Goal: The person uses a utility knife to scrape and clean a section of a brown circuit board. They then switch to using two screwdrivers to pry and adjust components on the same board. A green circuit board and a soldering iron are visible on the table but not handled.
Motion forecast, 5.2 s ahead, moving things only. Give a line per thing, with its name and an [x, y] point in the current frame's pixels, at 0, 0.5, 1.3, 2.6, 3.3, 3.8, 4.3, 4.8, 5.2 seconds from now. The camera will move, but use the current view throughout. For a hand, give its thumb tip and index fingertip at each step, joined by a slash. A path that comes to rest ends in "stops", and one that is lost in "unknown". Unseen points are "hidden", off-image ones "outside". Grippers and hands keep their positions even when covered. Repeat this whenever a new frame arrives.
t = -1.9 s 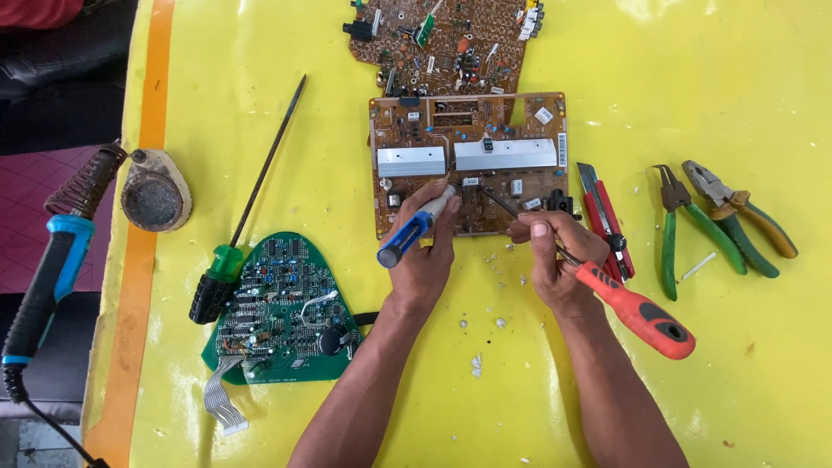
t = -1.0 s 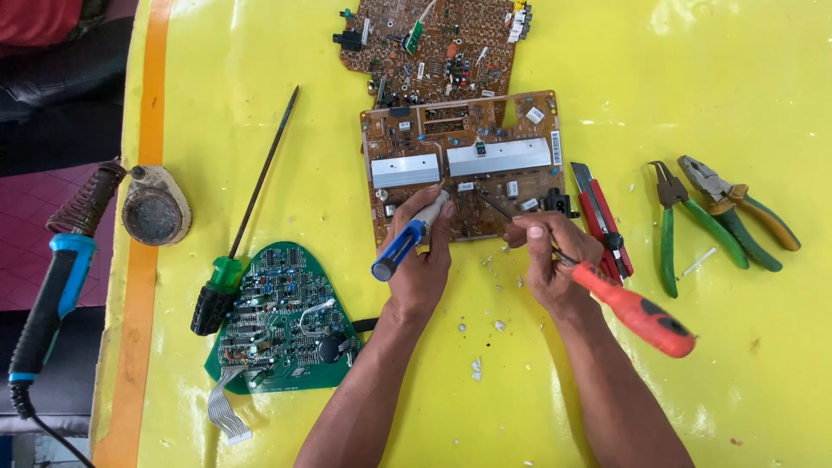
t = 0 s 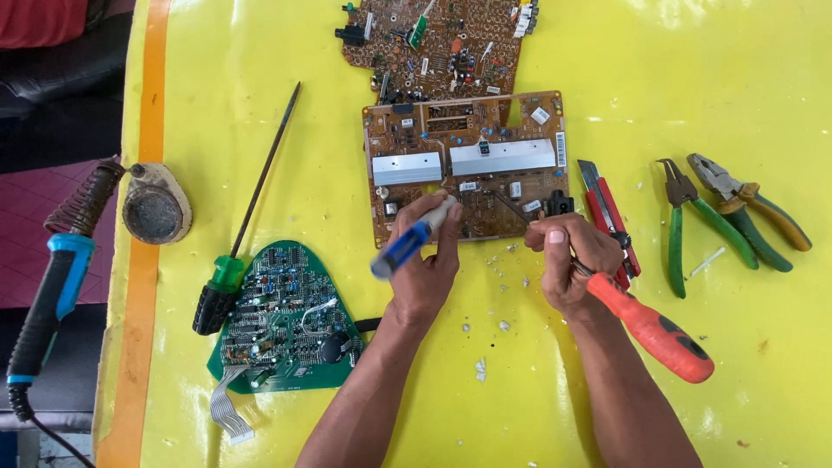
blue and white handled screwdriver: [415, 237] [411, 224] [415, 228] [424, 223] [438, 235] [439, 237] [443, 233] [448, 236] [456, 241]
red-orange handled screwdriver: [603, 287] [601, 290] [609, 278] [619, 270] [613, 268] [588, 280] [597, 275] [645, 247] [633, 254]
left hand: [457, 210]/[442, 198] [459, 208]/[442, 196] [457, 211]/[443, 201] [472, 216]/[460, 202] [473, 218]/[460, 203] [474, 218]/[459, 202] [482, 219]/[467, 204] stops
right hand: [558, 228]/[530, 232] [555, 233]/[528, 236] [558, 232]/[530, 235] [546, 224]/[541, 229] [540, 223]/[528, 216] [531, 219]/[518, 214] [537, 217]/[524, 210] [574, 203]/[561, 195] [570, 201]/[559, 193]

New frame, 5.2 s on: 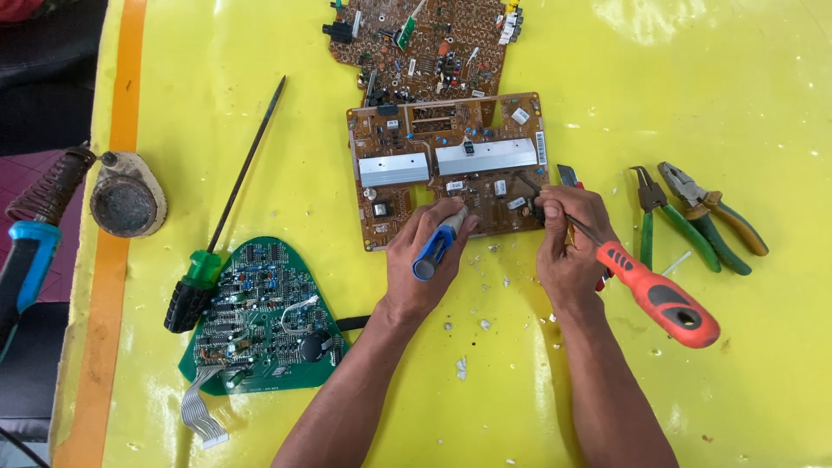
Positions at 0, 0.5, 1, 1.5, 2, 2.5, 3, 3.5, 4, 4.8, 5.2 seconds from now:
blue and white handled screwdriver: [442, 239] [439, 235] [422, 232] [414, 227] [418, 225] [412, 220] [410, 221] [407, 224] [398, 224] [400, 231] [393, 232]
red-orange handled screwdriver: [611, 255] [614, 254] [602, 261] [594, 259] [585, 265] [599, 257] [589, 264] [592, 259] [568, 269] [582, 254] [580, 261]
left hand: [473, 221]/[459, 204] [470, 221]/[453, 205] [454, 211]/[441, 202] [453, 211]/[436, 201] [458, 213]/[441, 205] [451, 211]/[436, 202] [447, 210]/[432, 200] [447, 210]/[431, 202] [428, 195]/[416, 178] [439, 201]/[427, 186] [438, 202]/[426, 185]
right hand: [552, 203]/[542, 195] [554, 204]/[542, 197] [531, 216]/[521, 213] [523, 215]/[510, 208] [515, 223]/[504, 220] [522, 222]/[509, 219] [521, 220]/[509, 219] [512, 228]/[501, 225] [497, 226]/[490, 223] [510, 220]/[499, 220] [512, 219]/[502, 218]

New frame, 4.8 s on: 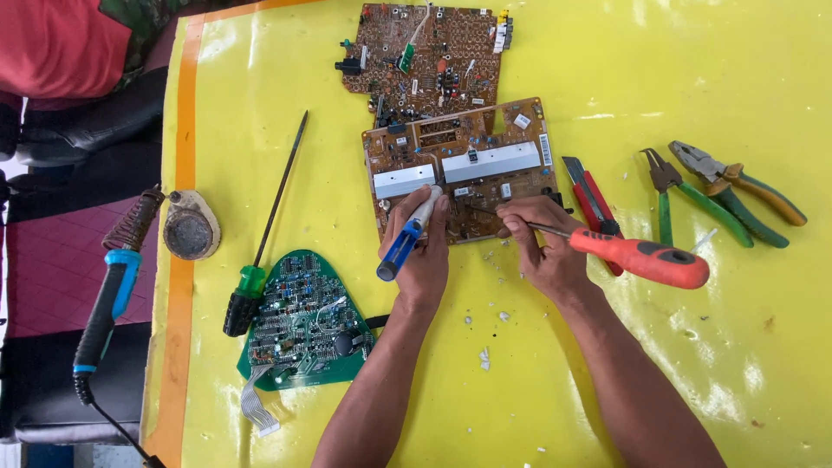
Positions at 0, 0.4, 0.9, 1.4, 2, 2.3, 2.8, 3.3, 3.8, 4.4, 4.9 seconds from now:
right hand: [509, 214]/[500, 215] [511, 213]/[503, 212] [517, 211]/[510, 211] [525, 207]/[518, 204] [528, 210]/[517, 203] [528, 210]/[517, 205] [527, 211]/[517, 204] [530, 211]/[522, 209] [524, 216]/[516, 218] [528, 213]/[522, 211] [524, 217]/[515, 218]

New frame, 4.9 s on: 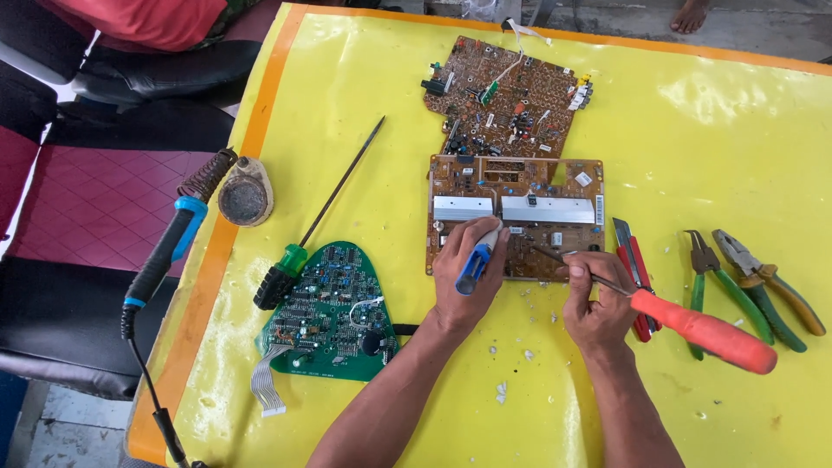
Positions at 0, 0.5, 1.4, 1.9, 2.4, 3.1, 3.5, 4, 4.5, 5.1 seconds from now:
blue and white handled screwdriver: [480, 257] [480, 255] [471, 251] [473, 250] [476, 258] [462, 228] [455, 191] [442, 169] [448, 182] [445, 197]
red-orange handled screwdriver: [643, 302] [646, 299] [676, 299] [671, 301] [671, 300] [712, 199] [705, 220] [694, 228] [694, 231] [681, 242]
left hand: [506, 236]/[498, 224] [506, 233]/[498, 220] [505, 233]/[497, 222] [509, 232]/[500, 223] [508, 230]/[499, 220] [489, 214]/[485, 202] [483, 196]/[477, 188] [478, 173]/[470, 168] stops
right hand: [579, 264]/[567, 262] [582, 260]/[570, 259] [622, 252]/[608, 250] [621, 249]/[608, 245] [615, 250]/[603, 244] [639, 185]/[619, 194] [642, 197]/[624, 198] [639, 194]/[624, 194] [639, 193]/[621, 192] [633, 195]/[617, 195]

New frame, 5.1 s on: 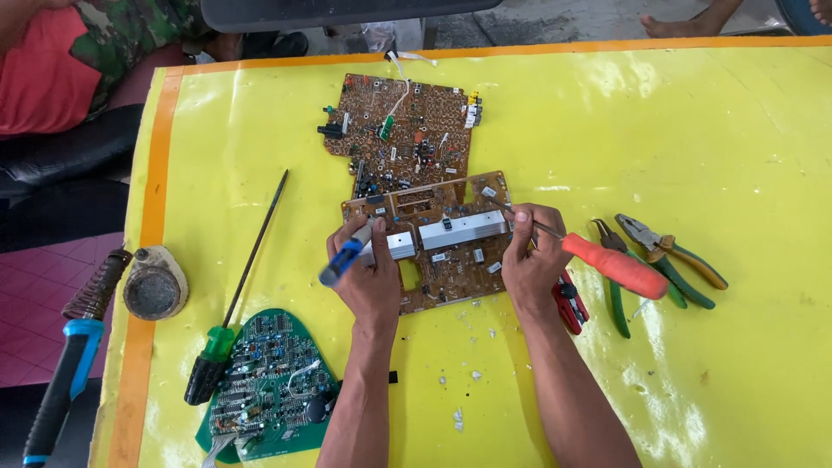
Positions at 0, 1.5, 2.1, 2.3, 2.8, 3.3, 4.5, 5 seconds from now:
blue and white handled screwdriver: [352, 250] [369, 251] [372, 250] [372, 249] [351, 234] [376, 237] [369, 239] [369, 240]
red-orange handled screwdriver: [575, 244] [562, 252] [552, 256] [560, 250] [571, 243] [568, 239] [592, 239] [591, 240]
left hand: [379, 223]/[366, 220] [393, 223]/[378, 222] [394, 224]/[380, 222] [395, 224]/[379, 219] [387, 221]/[377, 215] [406, 224]/[396, 218] [394, 221]/[383, 218] [397, 224]/[385, 222]
right hand: [525, 209]/[513, 210] [511, 212]/[501, 209] [504, 214]/[496, 212] [510, 215]/[502, 211] [515, 212]/[501, 214] [506, 217]/[492, 221] [537, 210]/[519, 213] [537, 210]/[520, 212]

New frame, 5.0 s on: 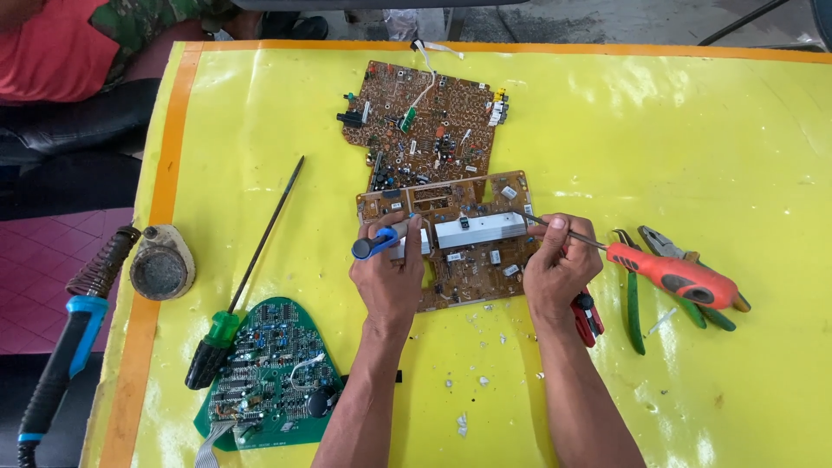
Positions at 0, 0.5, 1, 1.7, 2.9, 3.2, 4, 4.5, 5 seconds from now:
blue and white handled screwdriver: [385, 238] [403, 238] [405, 246] [411, 245] [376, 229] [385, 225] [385, 231] [371, 227] [377, 224]
red-orange handled screwdriver: [619, 255] [578, 264] [604, 251] [589, 257] [576, 255] [538, 269] [563, 255] [556, 262] [569, 251]
left hand: [416, 223]/[403, 220] [436, 227]/[423, 217] [434, 227]/[420, 219] [437, 227]/[425, 217] [407, 217]/[394, 215] [414, 218]/[400, 214] [424, 219]/[407, 216] [406, 214]/[391, 211] [414, 220]/[401, 217]
right hand: [563, 218]/[544, 219] [522, 222]/[512, 217] [535, 225]/[519, 224] [525, 225]/[514, 223] [512, 227]/[505, 223] [488, 225]/[481, 211] [504, 223]/[493, 215] [503, 219]/[494, 211] [510, 221]/[499, 219]

